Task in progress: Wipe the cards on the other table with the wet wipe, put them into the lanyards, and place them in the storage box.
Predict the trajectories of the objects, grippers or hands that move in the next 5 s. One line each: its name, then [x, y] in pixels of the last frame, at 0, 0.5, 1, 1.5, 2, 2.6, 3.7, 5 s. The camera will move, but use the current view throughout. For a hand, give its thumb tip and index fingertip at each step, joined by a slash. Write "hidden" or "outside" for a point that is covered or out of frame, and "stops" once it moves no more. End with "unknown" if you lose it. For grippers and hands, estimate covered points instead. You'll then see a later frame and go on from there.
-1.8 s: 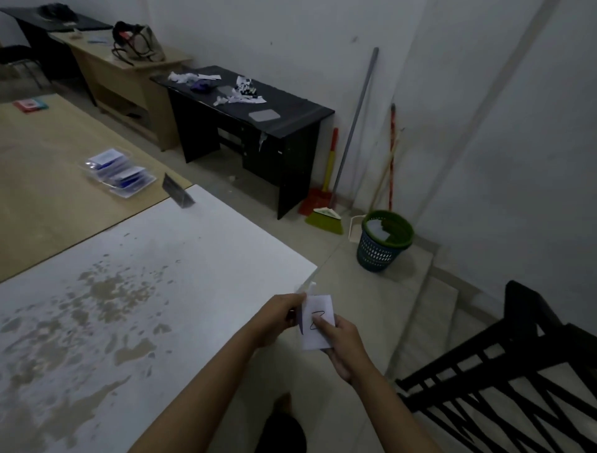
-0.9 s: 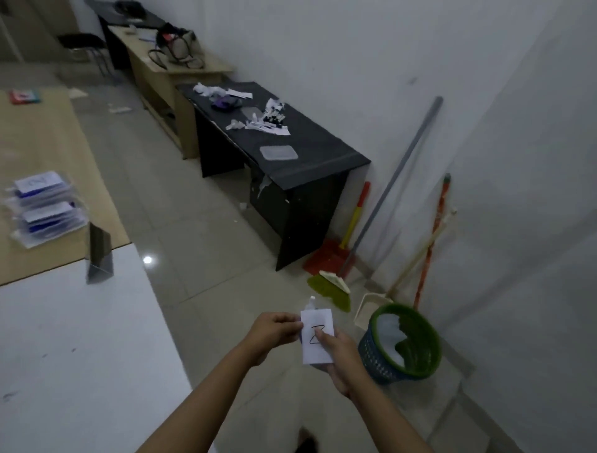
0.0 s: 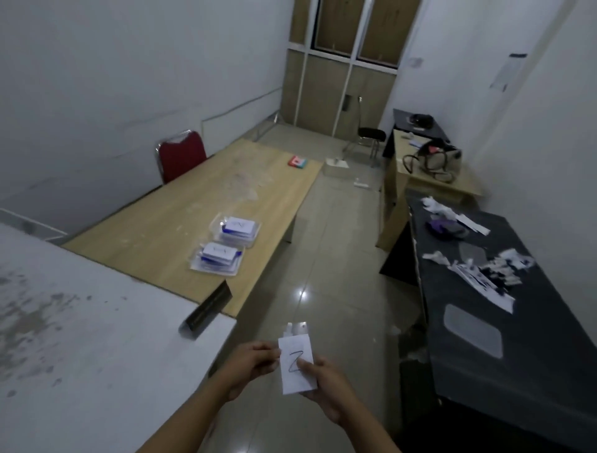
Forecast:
badge holder with white card marked 2: [297, 362] [289, 265] [269, 221] [241, 223] [239, 228] [241, 224] [240, 229] [269, 208]
clear plastic box of lanyards marked 1: [217, 259] [217, 259] [217, 259] [220, 261] [219, 258] [220, 259] [220, 258] [246, 219]
clear plastic box of lanyards marked 2: [236, 231] [236, 231] [236, 231] [236, 231] [236, 231] [238, 228] [238, 234] [267, 211]
left hand: [278, 355]/[284, 352] [274, 254]/[279, 259] [224, 248]/[220, 253] [205, 249]/[192, 268] [206, 245]/[189, 264] [206, 249]/[189, 265] [208, 261]/[216, 261] [233, 217]/[236, 218]
right hand: [297, 365]/[293, 358] [291, 265]/[287, 263] [273, 220]/[269, 220] [242, 220]/[240, 220] [241, 226]/[240, 224] [244, 219]/[242, 214] [243, 221]/[241, 222] [275, 202]/[275, 205]

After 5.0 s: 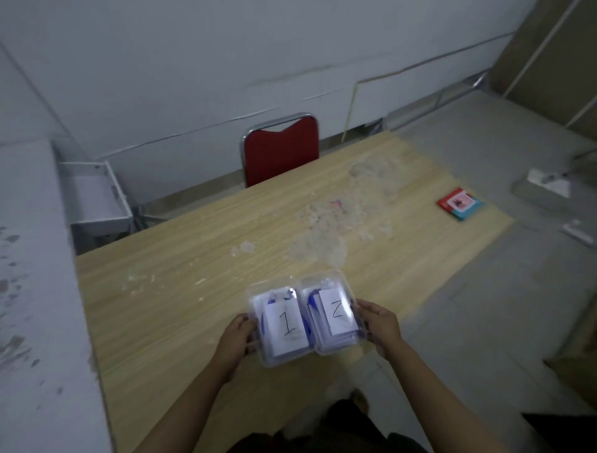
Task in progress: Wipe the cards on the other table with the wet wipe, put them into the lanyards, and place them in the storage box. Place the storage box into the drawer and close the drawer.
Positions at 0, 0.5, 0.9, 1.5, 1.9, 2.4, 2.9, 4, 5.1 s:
badge holder with white card marked 2: [338, 310] [464, 275] [547, 248] [567, 181] [547, 143] [493, 107] [419, 75] [287, 65] [121, 118]
clear plastic box of lanyards marked 1: [282, 323] [411, 270] [496, 235] [529, 169] [518, 142] [473, 117] [409, 89] [294, 82] [131, 139]
clear plastic box of lanyards marked 2: [332, 313] [463, 274] [550, 244] [570, 176] [549, 140] [493, 106] [418, 77] [286, 68] [123, 121]
left hand: [256, 320]/[262, 320] [394, 263]/[395, 264] [484, 221]/[481, 228] [524, 157]/[516, 164] [517, 132]/[509, 138] [475, 110]/[467, 116] [412, 81]/[405, 91] [299, 80]/[295, 89] [129, 141]/[132, 147]
right hand: [352, 307]/[354, 304] [485, 272]/[482, 272] [571, 245]/[567, 247] [588, 176]/[581, 180] [564, 138]/[557, 142] [499, 103]/[493, 107] [420, 73]/[414, 78] [283, 66]/[281, 69] [117, 113]/[118, 121]

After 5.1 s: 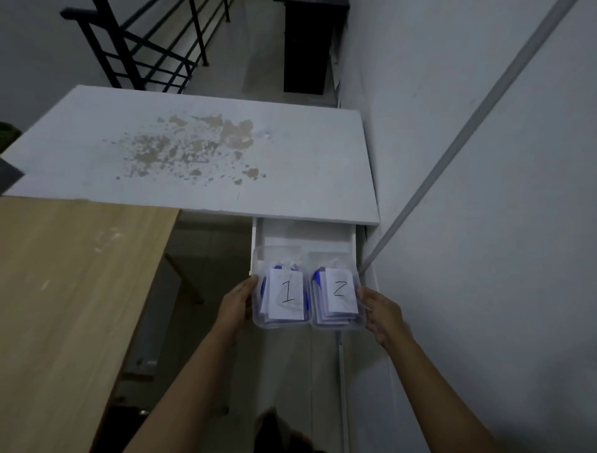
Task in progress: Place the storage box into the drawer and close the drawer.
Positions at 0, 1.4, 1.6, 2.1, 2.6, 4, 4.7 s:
badge holder with white card marked 2: [340, 290] [320, 255] [321, 255] [320, 255] [320, 255] hidden hidden
clear plastic box of lanyards marked 1: [282, 289] [288, 248] [289, 246] [287, 258] [287, 258] hidden hidden
clear plastic box of lanyards marked 2: [336, 292] [321, 254] [321, 254] [321, 254] [321, 254] hidden hidden
white desk drawer: [304, 245] [304, 245] [304, 245] [304, 245] [304, 244] [306, 207] [307, 206]
left hand: [257, 280]/[266, 285] [273, 237]/[276, 247] [273, 239]/[274, 243] [264, 258]/[261, 251] [275, 272]/[246, 265] [274, 216]/[256, 205] [283, 224]/[263, 210]
right hand: [356, 289]/[356, 290] [337, 246]/[337, 244] [338, 246]/[340, 246] [340, 272]/[355, 267] [327, 276]/[355, 278] [339, 223]/[353, 215] [327, 225]/[341, 214]

